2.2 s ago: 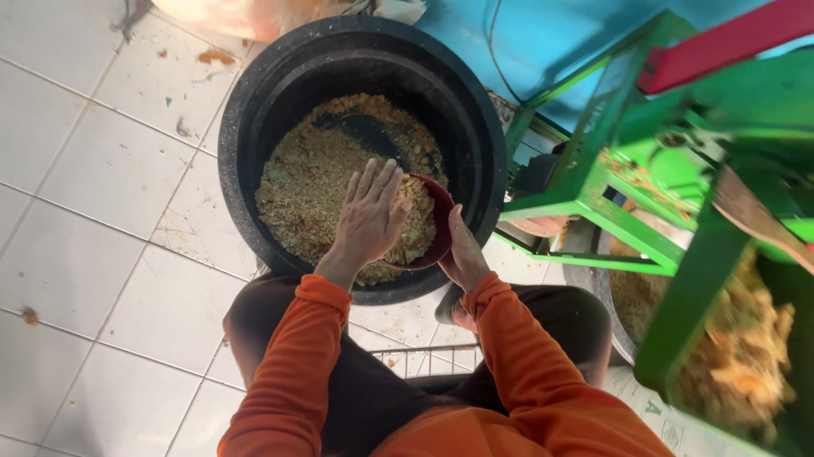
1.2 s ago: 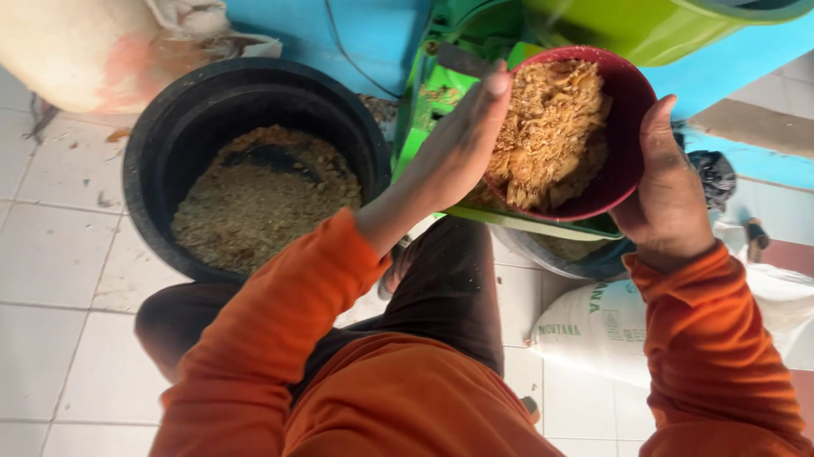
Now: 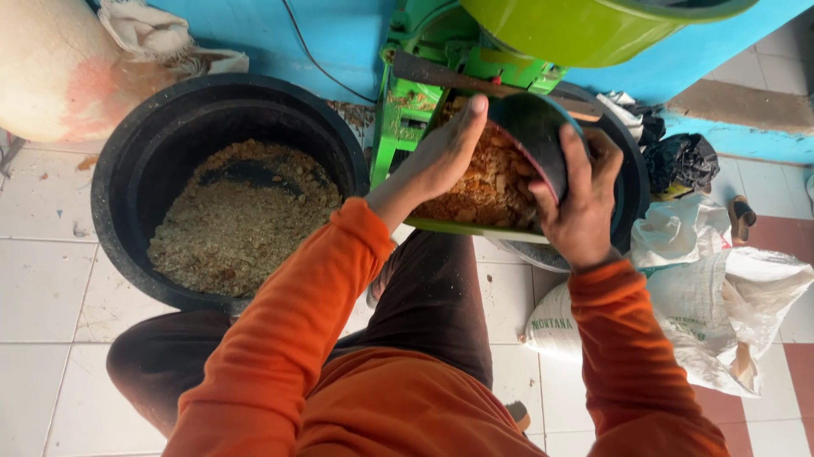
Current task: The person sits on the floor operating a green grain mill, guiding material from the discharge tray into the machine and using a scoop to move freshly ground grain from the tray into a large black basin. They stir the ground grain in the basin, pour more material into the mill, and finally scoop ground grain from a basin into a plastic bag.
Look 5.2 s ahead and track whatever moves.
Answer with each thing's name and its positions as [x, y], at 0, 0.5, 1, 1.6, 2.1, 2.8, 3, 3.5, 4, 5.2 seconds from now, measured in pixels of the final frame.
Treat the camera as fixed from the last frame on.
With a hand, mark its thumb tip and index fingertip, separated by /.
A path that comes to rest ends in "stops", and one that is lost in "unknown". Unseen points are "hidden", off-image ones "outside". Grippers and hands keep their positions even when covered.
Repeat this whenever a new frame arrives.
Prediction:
small red and black bowl: [534, 150] [551, 135] [571, 131] [575, 131] [577, 120] [293, 142] [296, 153] [302, 177] stops
left hand: [478, 115]/[480, 85] [472, 105]/[474, 89] [479, 109]/[486, 90] [489, 122]/[491, 94] [476, 122]/[475, 77] [126, 196]/[181, 188] [146, 188]/[200, 190] [120, 188]/[195, 184] [273, 166]/[290, 141] [435, 193]/[448, 162]
right hand: [533, 180]/[578, 126] [536, 180]/[592, 131] [559, 194]/[617, 144] [566, 203]/[629, 149] [567, 189]/[638, 125] [287, 138]/[321, 109] [222, 201]/[217, 160] [220, 183]/[217, 190] [407, 206]/[388, 184] [501, 168]/[484, 138]

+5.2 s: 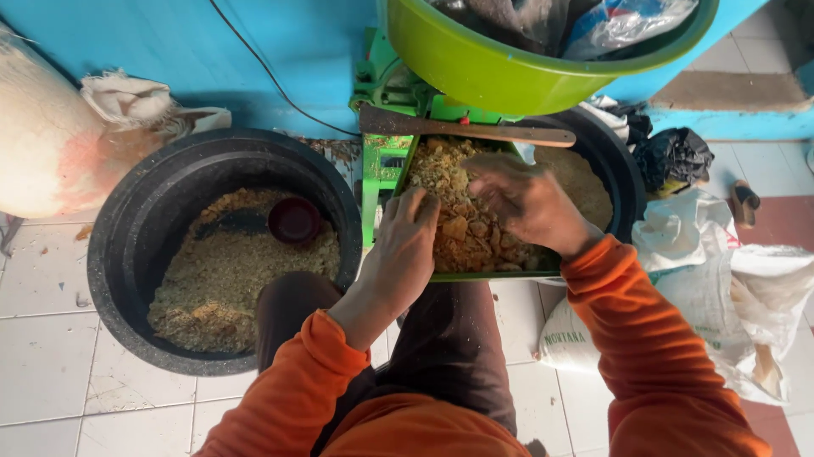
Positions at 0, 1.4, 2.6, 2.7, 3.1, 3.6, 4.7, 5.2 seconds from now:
long wooden spatula: [468, 131] [519, 135] [547, 171] [560, 173] [538, 173] [565, 166] [524, 189] [532, 171]
left hand: [423, 231]/[432, 199] [427, 228]/[445, 199] [437, 230]/[445, 214] stops
right hand: [485, 200]/[462, 174] [601, 159]/[606, 143] [575, 161]/[610, 163] [583, 162]/[616, 168] [565, 169]/[602, 171] [577, 156]/[610, 162] [551, 206]/[576, 212] [604, 175]/[633, 181]

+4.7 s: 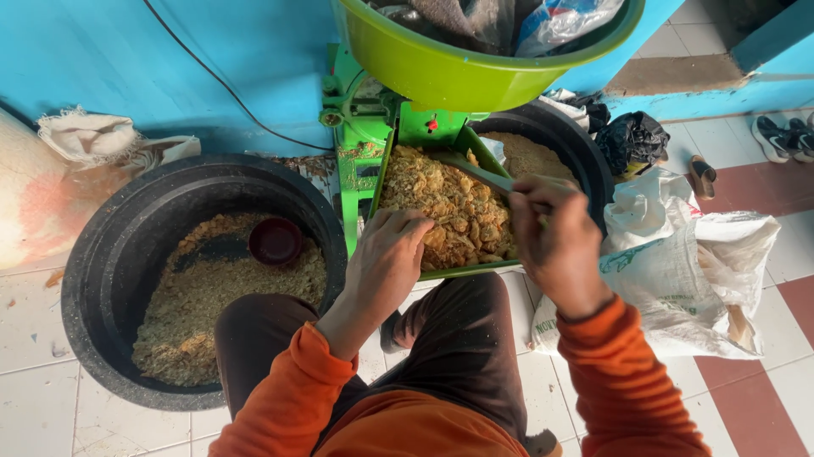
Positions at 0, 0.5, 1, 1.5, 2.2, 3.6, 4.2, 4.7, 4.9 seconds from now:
long wooden spatula: [496, 182] [499, 164] [503, 157] [515, 166] [496, 183] [496, 169] [513, 179] [501, 196] [511, 202]
left hand: [421, 239]/[428, 222] [419, 239]/[426, 222] [416, 237]/[423, 221] [418, 239]/[425, 224] [434, 243]/[430, 229] [426, 244]/[428, 228] [394, 183]/[402, 174] [387, 150]/[394, 154] [403, 147]/[403, 159]
right hand: [524, 196]/[548, 199] [569, 161]/[596, 164] [540, 145]/[568, 144] [554, 162]/[584, 161] [533, 201]/[559, 205] [529, 183]/[552, 178] [536, 187]/[561, 186] [529, 227]/[557, 228] [533, 239]/[561, 243]

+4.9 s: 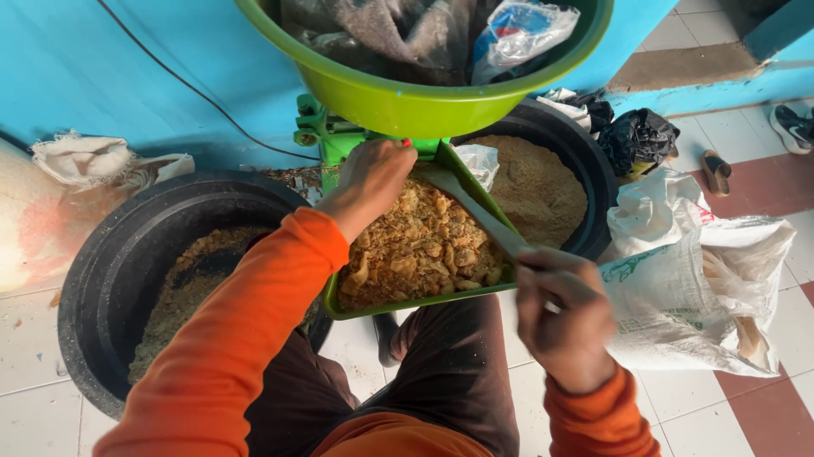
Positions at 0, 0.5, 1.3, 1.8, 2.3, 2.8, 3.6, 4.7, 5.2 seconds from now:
long wooden spatula: [490, 223] [469, 217] [463, 210] [508, 213] [493, 201] [475, 201] [454, 171] [462, 207] [471, 199]
left hand: [388, 161]/[389, 173] [381, 159]/[388, 166] [400, 206]/[391, 198] [415, 250]/[388, 222] [399, 229]/[384, 211] stops
right hand: [514, 262]/[542, 267] [487, 244]/[512, 244] [493, 250]/[512, 250] [568, 223]/[595, 226] [534, 209]/[559, 209] [513, 201]/[545, 199] [481, 166]/[508, 161] [479, 213]/[504, 217] [500, 225]/[520, 226]

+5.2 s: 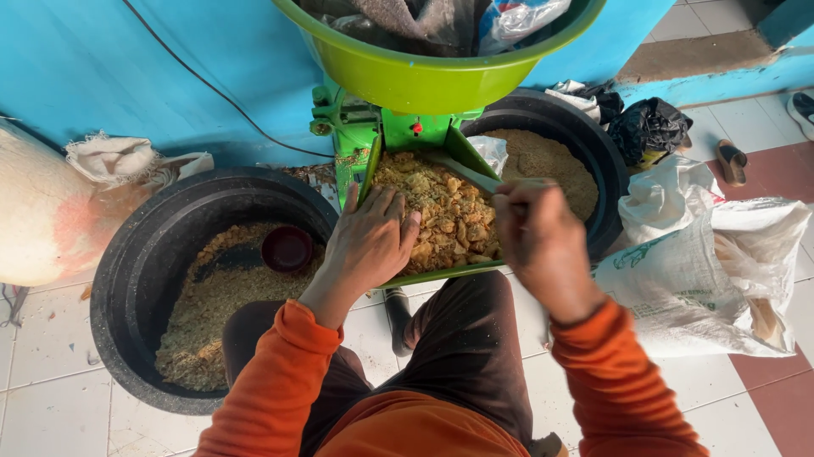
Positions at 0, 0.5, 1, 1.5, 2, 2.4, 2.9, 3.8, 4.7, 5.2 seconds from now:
long wooden spatula: [481, 180] [487, 189] [484, 196] [515, 178] [503, 187] [516, 175] [507, 174] [487, 178] [487, 189] [485, 200]
left hand: [415, 217]/[399, 196] [414, 216]/[400, 195] [417, 215]/[406, 191] [422, 199]/[419, 194] [400, 186]/[404, 182] [393, 156]/[399, 153] [390, 151]/[402, 149] [394, 148]/[399, 144] [405, 151]/[400, 158] [411, 229]/[400, 199]
right hand: [509, 205]/[529, 204] [517, 205]/[536, 201] [523, 219]/[539, 216] [555, 179]/[579, 176] [537, 195]/[564, 193] [544, 172]/[567, 166] [532, 172]/[556, 167] [510, 186]/[539, 182] [504, 211]/[524, 207] [520, 217]/[538, 216]

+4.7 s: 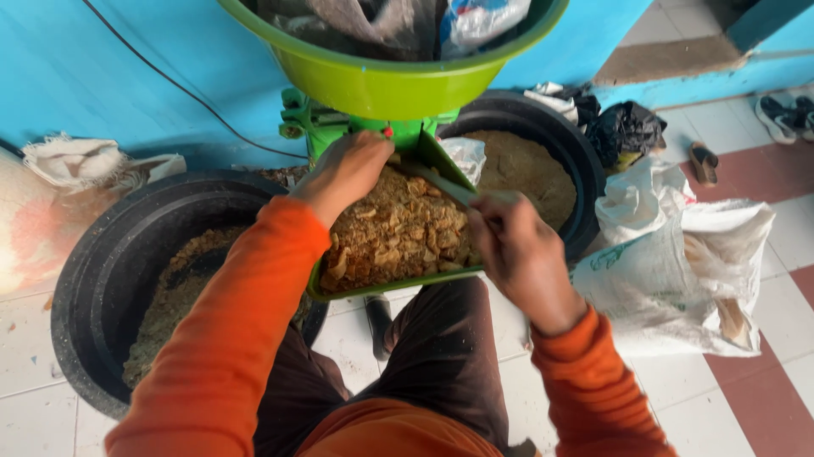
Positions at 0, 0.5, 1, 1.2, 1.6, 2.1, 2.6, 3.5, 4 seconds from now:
long wooden spatula: [458, 194] [457, 205] [439, 193] [460, 202] [498, 199] [454, 195] [464, 203] [461, 203] [447, 194]
left hand: [380, 154]/[376, 161] [385, 233]/[375, 202] [393, 233]/[384, 202] [396, 234]/[387, 201] [400, 241]/[393, 210] [403, 244]/[394, 208] [403, 240]/[395, 207] stops
right hand: [475, 216]/[495, 212] [492, 223]/[510, 221] [475, 228]/[488, 226] [490, 230]/[506, 228] [556, 217]/[573, 211] [489, 216]/[501, 215] [499, 229]/[514, 228] [491, 234]/[498, 227] [471, 225]/[471, 212]

